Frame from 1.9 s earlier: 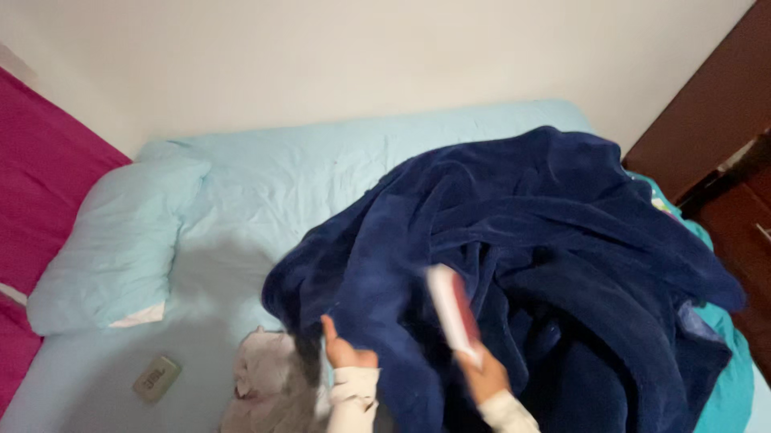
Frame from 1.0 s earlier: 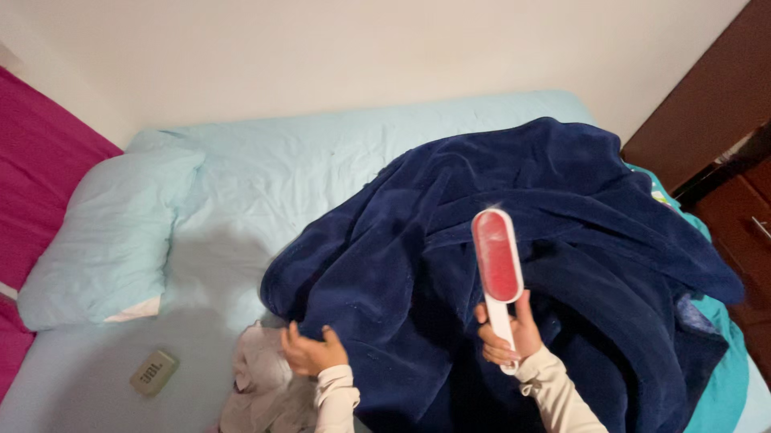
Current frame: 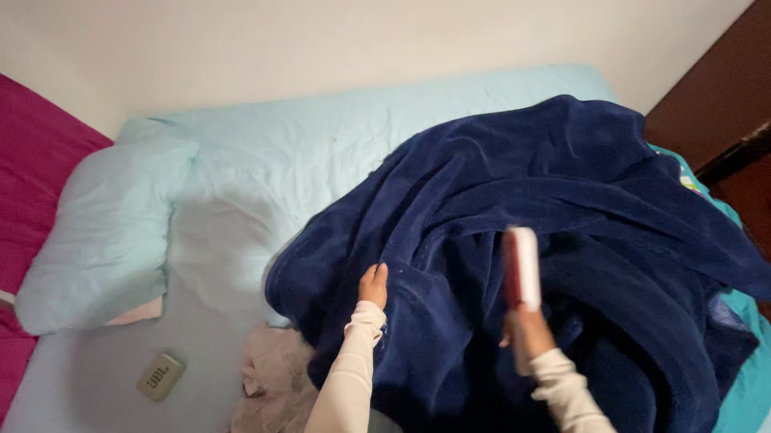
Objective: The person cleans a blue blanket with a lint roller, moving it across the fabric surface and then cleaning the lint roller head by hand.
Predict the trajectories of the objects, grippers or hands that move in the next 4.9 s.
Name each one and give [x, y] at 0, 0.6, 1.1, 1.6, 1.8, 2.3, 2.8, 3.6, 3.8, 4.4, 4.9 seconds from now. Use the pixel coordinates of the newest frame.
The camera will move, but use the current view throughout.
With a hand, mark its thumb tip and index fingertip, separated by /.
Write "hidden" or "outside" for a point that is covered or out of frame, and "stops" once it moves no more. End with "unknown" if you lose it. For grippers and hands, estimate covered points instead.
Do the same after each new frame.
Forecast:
red and white lint brush: [522, 298] [496, 308] [412, 299] [442, 301] [460, 361] [441, 330] [421, 304] [554, 378] [569, 375] [530, 363] [540, 348]
navy blue fleece blanket: [524, 265] [523, 258] [530, 274] [539, 288] [546, 296] [563, 303] [569, 306] [541, 303] [544, 297] [552, 307] [546, 298]
left hand: [384, 264]/[383, 264] [359, 271]/[368, 264] [373, 272]/[383, 263] [376, 281]/[379, 272] [371, 279]/[374, 269] [379, 278]/[382, 266] [374, 276]/[383, 262] [390, 335]/[385, 334] [429, 362]/[408, 349] [380, 335]/[375, 333] [359, 351]/[336, 336]
right hand: [518, 306]/[510, 312] [487, 319]/[505, 317] [420, 315]/[416, 321] [461, 322]/[449, 328] [467, 364]/[470, 363] [447, 349]/[448, 338] [443, 326]/[439, 316] [583, 366]/[548, 403] [600, 365]/[563, 402] [550, 359]/[525, 387] [560, 345]/[526, 366]

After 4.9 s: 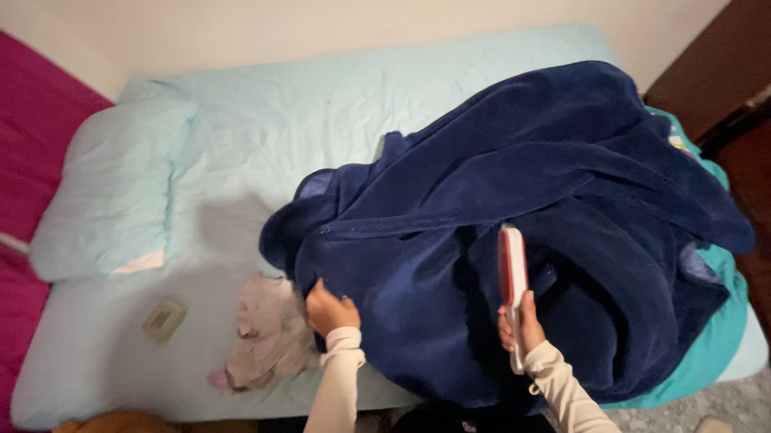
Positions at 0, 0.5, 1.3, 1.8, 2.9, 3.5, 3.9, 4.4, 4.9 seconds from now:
red and white lint brush: [514, 296] [533, 312] [501, 277] [512, 279] [766, 324] [703, 289] [656, 284] [641, 282] [655, 271]
navy blue fleece blanket: [512, 238] [506, 238] [511, 218] [522, 219] [534, 222] [523, 223] [523, 222] [522, 224] [538, 216]
left hand: [345, 296]/[323, 281] [431, 264]/[413, 248] [391, 211]/[401, 212] [412, 193]/[422, 188] [585, 244]/[570, 261] [597, 310]/[594, 299] [597, 326]/[592, 320] [500, 225]/[515, 226] [488, 275]/[489, 265]
right hand: [533, 293]/[501, 312] [552, 312]/[521, 329] [500, 284]/[498, 301] [502, 289]/[505, 288] outside/[730, 338] [740, 300]/[672, 309] [681, 286]/[635, 299] [662, 282]/[625, 300] [646, 278]/[682, 282]

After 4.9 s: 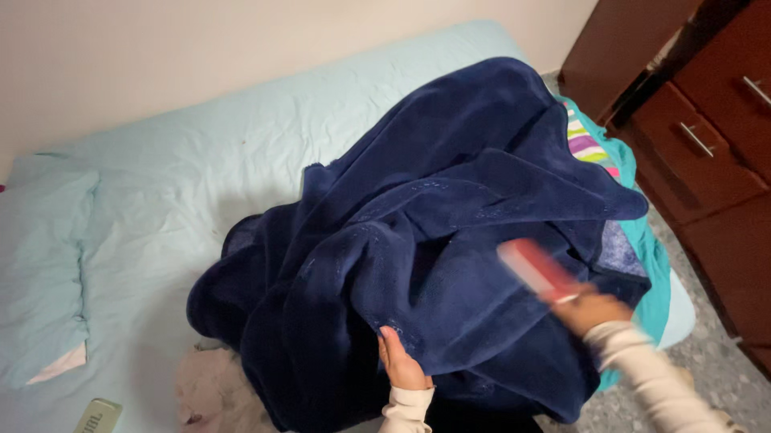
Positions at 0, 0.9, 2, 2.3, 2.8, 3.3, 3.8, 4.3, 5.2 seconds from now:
red and white lint brush: [554, 284] [471, 325] [547, 281] [546, 275] [373, 284] [463, 282] [487, 267] [426, 323] [549, 281]
navy blue fleece blanket: [428, 253] [427, 262] [422, 248] [416, 245] [422, 238] [415, 264] [417, 273] [414, 286] [419, 276]
left hand: [383, 330]/[390, 312] [379, 343]/[389, 328] [390, 290]/[354, 265] [411, 279]/[369, 265] [312, 281]/[323, 267] [294, 302]/[316, 280] [312, 321]/[329, 297] [347, 286]/[347, 268] [421, 318]/[408, 306]
right hand: [545, 295]/[582, 289] [488, 341]/[487, 330] [578, 269]/[535, 307] [581, 268]/[527, 290] [383, 307]/[386, 265] [458, 302]/[472, 267] [476, 280]/[499, 256] [428, 344]/[442, 289] [575, 264]/[525, 288]

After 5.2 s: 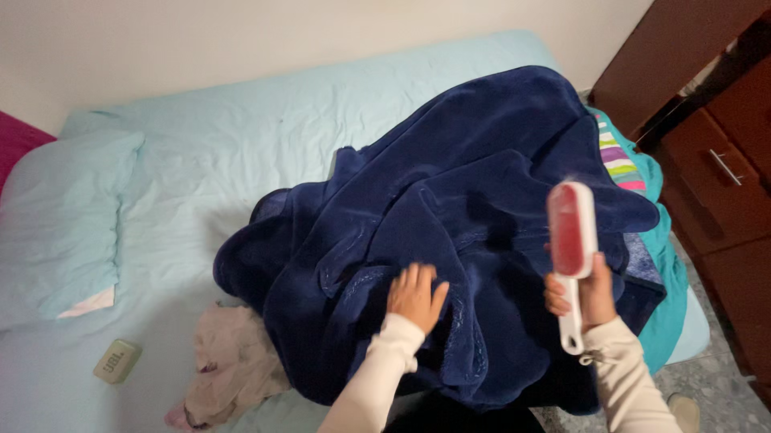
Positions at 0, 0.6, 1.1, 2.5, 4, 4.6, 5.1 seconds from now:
red and white lint brush: [571, 265] [532, 261] [534, 264] [374, 248] [523, 220] [475, 189] [494, 218]
navy blue fleece blanket: [448, 247] [449, 245] [433, 233] [444, 233] [441, 208] [436, 217] [436, 216]
left hand: [447, 285]/[435, 274] [407, 295]/[407, 287] [380, 283]/[365, 277] [321, 232]/[330, 223] [398, 191]/[378, 177] [314, 261]/[317, 257] [357, 197]/[341, 199]
right hand: [599, 250]/[547, 271] [552, 246]/[519, 263] [554, 250]/[516, 255] [374, 270]/[390, 225] [547, 212]/[511, 203] [488, 177]/[465, 188] [506, 205]/[485, 217]

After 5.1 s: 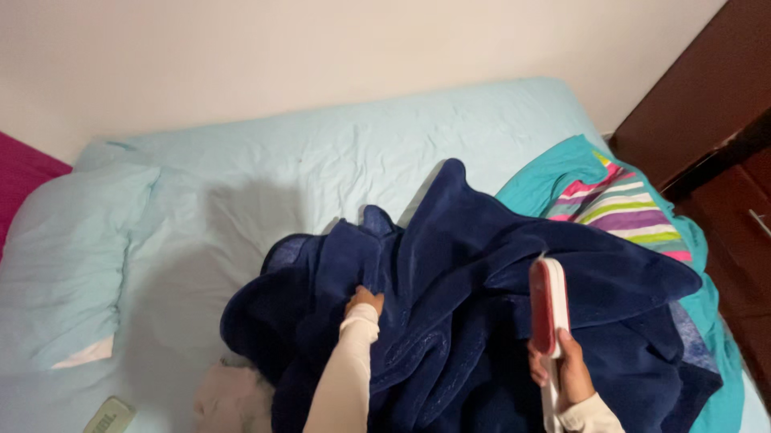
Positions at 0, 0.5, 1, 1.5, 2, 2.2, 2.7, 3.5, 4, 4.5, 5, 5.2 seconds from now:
red and white lint brush: [549, 343] [536, 374] outside [418, 349] [370, 396] [316, 413] [327, 383] outside [454, 411] outside [446, 389] [387, 367]
navy blue fleece blanket: [470, 313] [480, 354] [488, 377] [466, 374] [462, 366] [441, 365] [426, 363] [448, 399] [455, 411] [452, 386] [433, 386] [432, 412]
left hand: [381, 288]/[364, 287] [328, 377]/[312, 353] outside outside [268, 401]/[267, 386] [231, 420]/[240, 395] outside outside outside [314, 348]/[296, 347] [294, 314]/[301, 311] [305, 309]/[317, 299]
right hand: [564, 330]/[537, 338] [542, 368]/[528, 358] outside [408, 339]/[413, 347] [364, 390]/[359, 364] [309, 422]/[313, 374] [326, 401]/[327, 356] outside/[341, 425] [448, 387]/[433, 382] [478, 398]/[434, 390] [462, 356]/[445, 345] [380, 349]/[397, 305]

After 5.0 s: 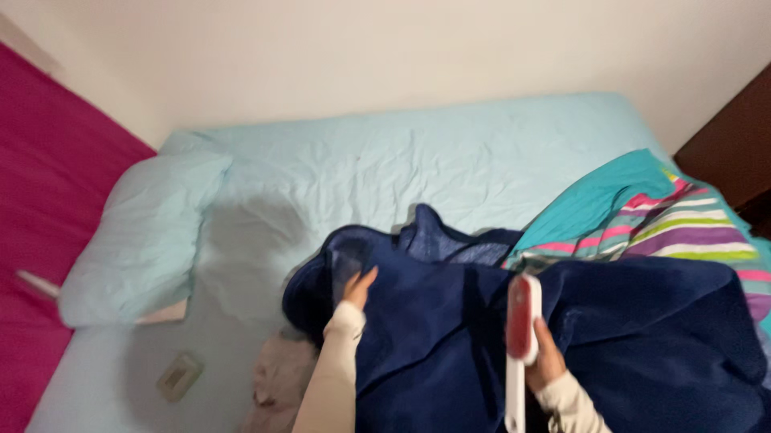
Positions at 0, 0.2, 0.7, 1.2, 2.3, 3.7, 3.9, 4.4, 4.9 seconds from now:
red and white lint brush: [520, 351] [479, 315] [510, 340] [438, 344] [421, 336] outside outside outside outside
navy blue fleece blanket: [518, 339] [534, 348] [543, 420] outside [540, 382] [531, 363] [543, 370] [569, 374] outside
left hand: [373, 272]/[377, 271] [400, 258]/[408, 252] [339, 317]/[375, 300] [367, 327]/[403, 324] [388, 304]/[397, 286] outside/[546, 420] outside/[561, 417] outside [661, 432]/[653, 417]
right hand: [540, 320]/[519, 312] [475, 296]/[489, 261] [503, 341]/[515, 312] [437, 359]/[433, 334] [420, 335]/[430, 294] outside outside outside/[657, 428] outside

